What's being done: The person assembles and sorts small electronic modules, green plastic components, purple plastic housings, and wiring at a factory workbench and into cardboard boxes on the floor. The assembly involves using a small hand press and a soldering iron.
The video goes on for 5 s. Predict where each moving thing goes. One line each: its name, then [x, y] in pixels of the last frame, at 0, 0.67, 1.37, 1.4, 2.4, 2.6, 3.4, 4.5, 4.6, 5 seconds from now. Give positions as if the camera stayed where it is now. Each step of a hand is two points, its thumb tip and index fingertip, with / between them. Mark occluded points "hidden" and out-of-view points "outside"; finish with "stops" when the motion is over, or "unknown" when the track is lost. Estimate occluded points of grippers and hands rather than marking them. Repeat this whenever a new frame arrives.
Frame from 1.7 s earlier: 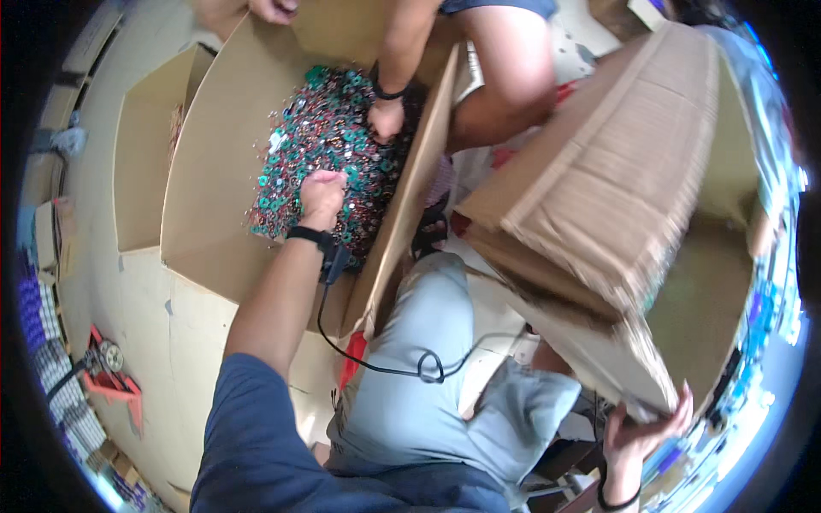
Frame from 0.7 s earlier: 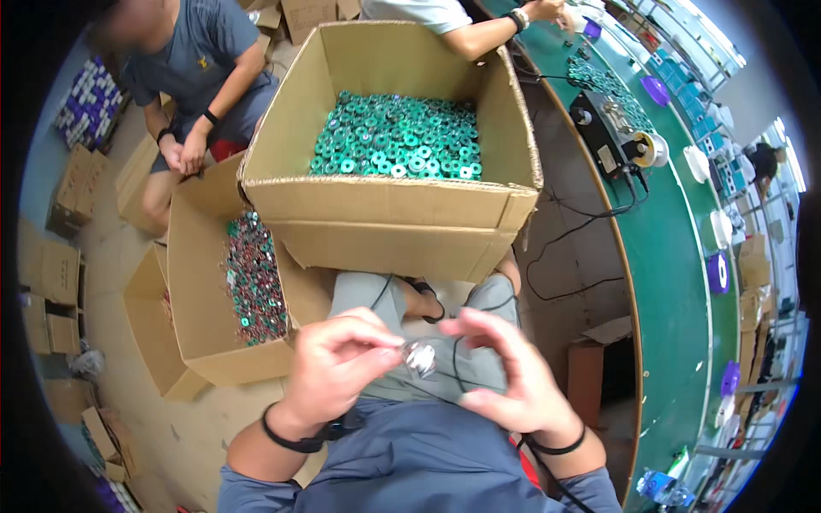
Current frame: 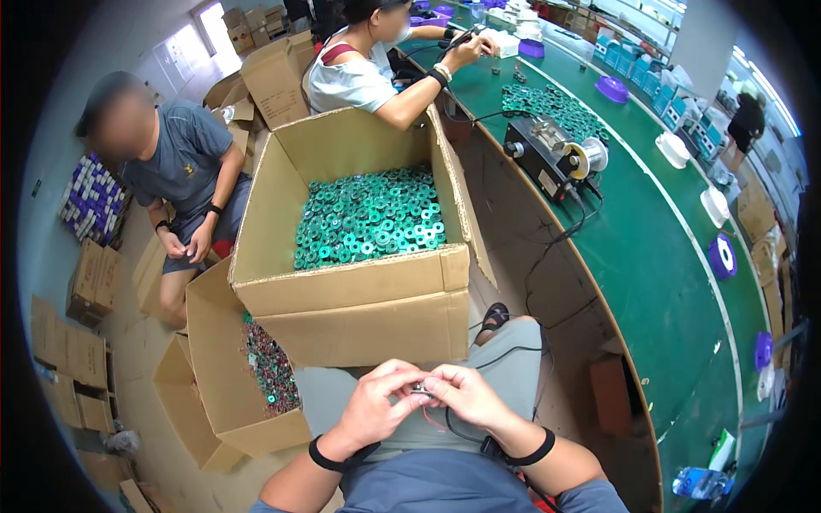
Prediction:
round green coil module: [418, 387] [369, 372] [369, 389] [370, 391] [367, 394] [353, 388] hidden hidden hidden hidden
thin red and black lead wire: [430, 418] [409, 406] [390, 394] [388, 393] hidden hidden hidden hidden hidden hidden
left hand: [424, 396]/[428, 375] [370, 373]/[366, 354] [375, 405]/[367, 386] [375, 405]/[368, 384] [377, 408]/[370, 379] [360, 397]/[360, 377] [362, 394]/[365, 378] [357, 388]/[360, 375] [356, 385]/[359, 372] [352, 383]/[356, 372]
right hand: [427, 380]/[419, 385] [380, 386]/[378, 392] [397, 401]/[397, 406] [397, 399]/[398, 404] [386, 392]/[390, 393] [376, 387]/[383, 390] [378, 391]/[380, 397] [377, 389]/[378, 395] stops

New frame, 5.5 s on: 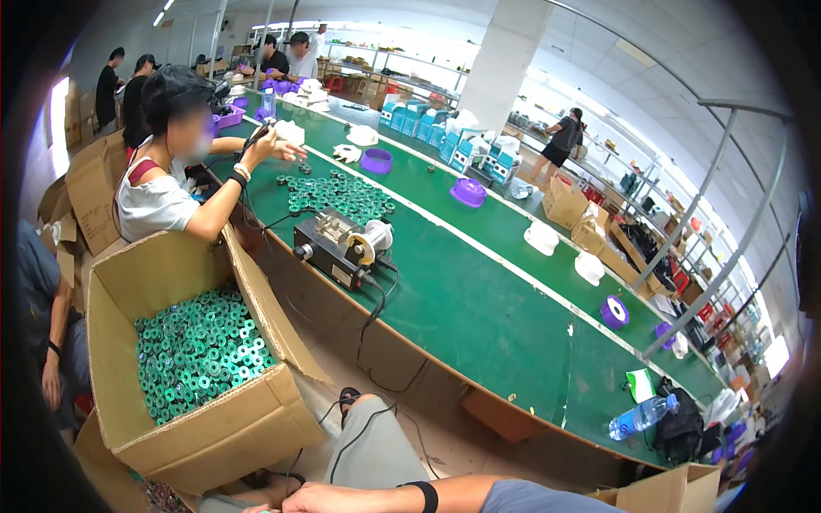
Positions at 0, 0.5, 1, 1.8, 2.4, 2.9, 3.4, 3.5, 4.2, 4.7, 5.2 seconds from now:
left hand: outside/[267, 508] outside/[290, 507] outside outside/[300, 512] outside/[302, 512] outside outside outside stops
right hand: outside outside outside [325, 512]/outside [327, 510]/[331, 512] outside outside outside outside stops

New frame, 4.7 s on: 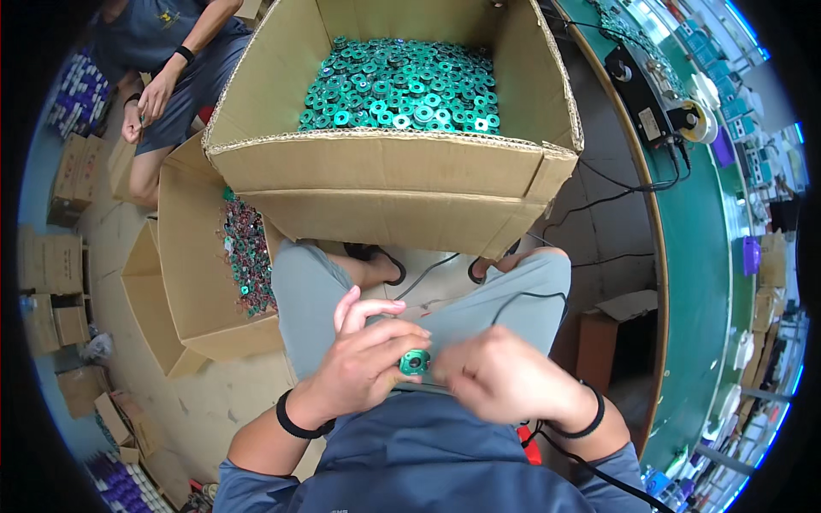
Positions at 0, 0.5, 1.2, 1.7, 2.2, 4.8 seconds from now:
round green coil module: [414, 363] [403, 355] [410, 344] [320, 341] [328, 403] hidden
thin red and black lead wire: [430, 355] [431, 356] [436, 337] [404, 312] hidden hidden
left hand: [416, 374]/[420, 346] [415, 372]/[417, 342] [412, 362]/[414, 333] [335, 353]/[330, 324] [343, 413]/[334, 387] [615, 143]/[609, 119]
right hand: [456, 375]/[451, 380] [459, 371]/[462, 376] [458, 359]/[456, 363] [419, 331]/[414, 324] [258, 341]/[260, 325] [796, 293]/[793, 293]

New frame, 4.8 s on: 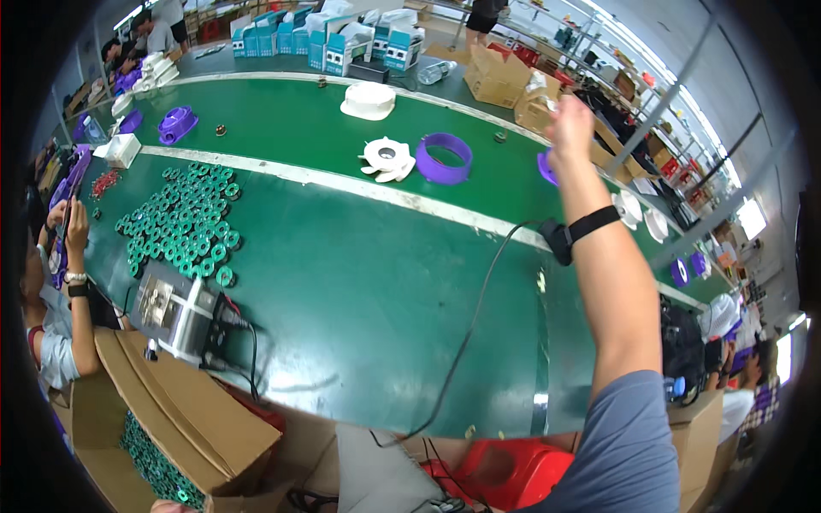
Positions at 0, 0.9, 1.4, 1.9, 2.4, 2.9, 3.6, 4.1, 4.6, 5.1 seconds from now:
round green coil module: [500, 137] [508, 154] [366, 69] hidden hidden hidden hidden hidden hidden hidden
round green coil module: [322, 83] [322, 83] [322, 83] [346, 94] hidden hidden hidden hidden hidden hidden
round copper coil module: [221, 130] [221, 130] [221, 130] [221, 130] [251, 126] [255, 136] [98, 252] [110, 255] stops
left hand: outside/[178, 502] [296, 445]/[293, 433] [305, 389]/[322, 404] [308, 388]/[326, 409] [302, 376]/[322, 396] [324, 380]/[339, 394] outside outside outside outside
right hand: [569, 99]/[565, 101] [505, 152]/[504, 148] [350, 66]/[357, 61] [347, 100]/[350, 96] [262, 140]/[257, 134] [273, 141]/[267, 137] [111, 255]/[110, 253] [123, 238]/[114, 222] [145, 176]/[146, 137] [480, 313]/[473, 216]

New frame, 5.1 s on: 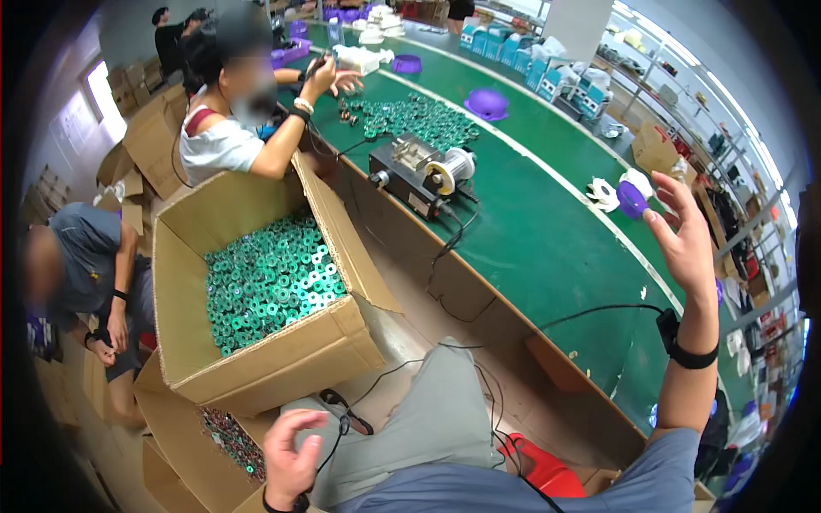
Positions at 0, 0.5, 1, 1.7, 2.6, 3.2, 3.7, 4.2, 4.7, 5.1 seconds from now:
round green coil module with wire: hidden hidden hidden hidden hidden hidden hidden hidden [218, 448] [280, 480]
left hand: [319, 438]/[317, 418] [280, 460]/[276, 439] [261, 409]/[252, 386] [243, 385]/[231, 361] [172, 484]/[168, 476] [271, 445]/[271, 448] [296, 426]/[293, 428] [286, 428]/[284, 430] [224, 451]/[210, 444] [266, 479]/[267, 467]
right hand: [654, 212]/[659, 176] [753, 300]/[763, 251] [535, 320]/[553, 286] [524, 314]/[541, 282] [534, 299]/[552, 270] unknown

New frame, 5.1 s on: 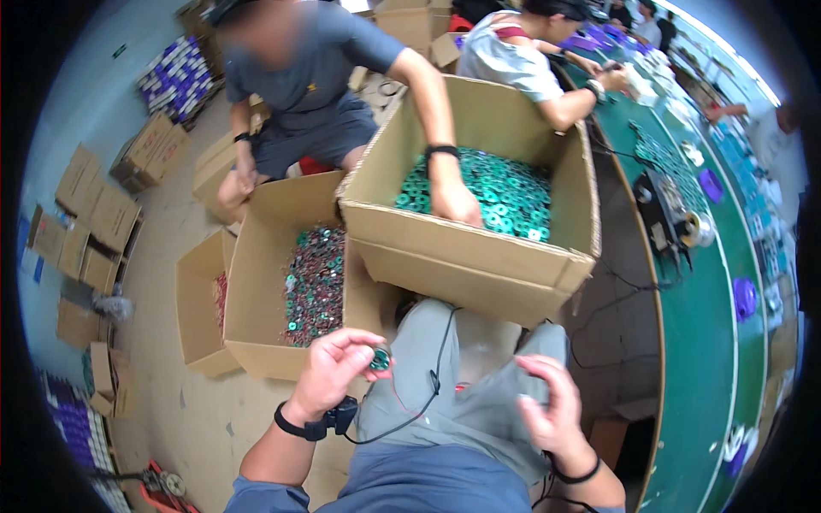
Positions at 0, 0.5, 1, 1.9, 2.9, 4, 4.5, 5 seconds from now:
round green coil module with wire: [380, 359] [490, 378] [487, 381] [494, 390] [476, 367] [490, 372] [488, 379] [495, 388]
left hand: [367, 348]/[379, 339] [483, 397]/[489, 366] [481, 395]/[494, 370] [490, 398]/[501, 387] [479, 374]/[490, 363] [486, 380]/[500, 368] [491, 389]/[501, 373] [492, 397]/[505, 376]
right hand: [523, 401]/[528, 366] [496, 399]/[491, 405] [512, 390]/[509, 389] [515, 392]/[511, 402] [497, 384]/[490, 387] [509, 392]/[504, 395] [512, 392]/[506, 395] [521, 401]/[520, 407]

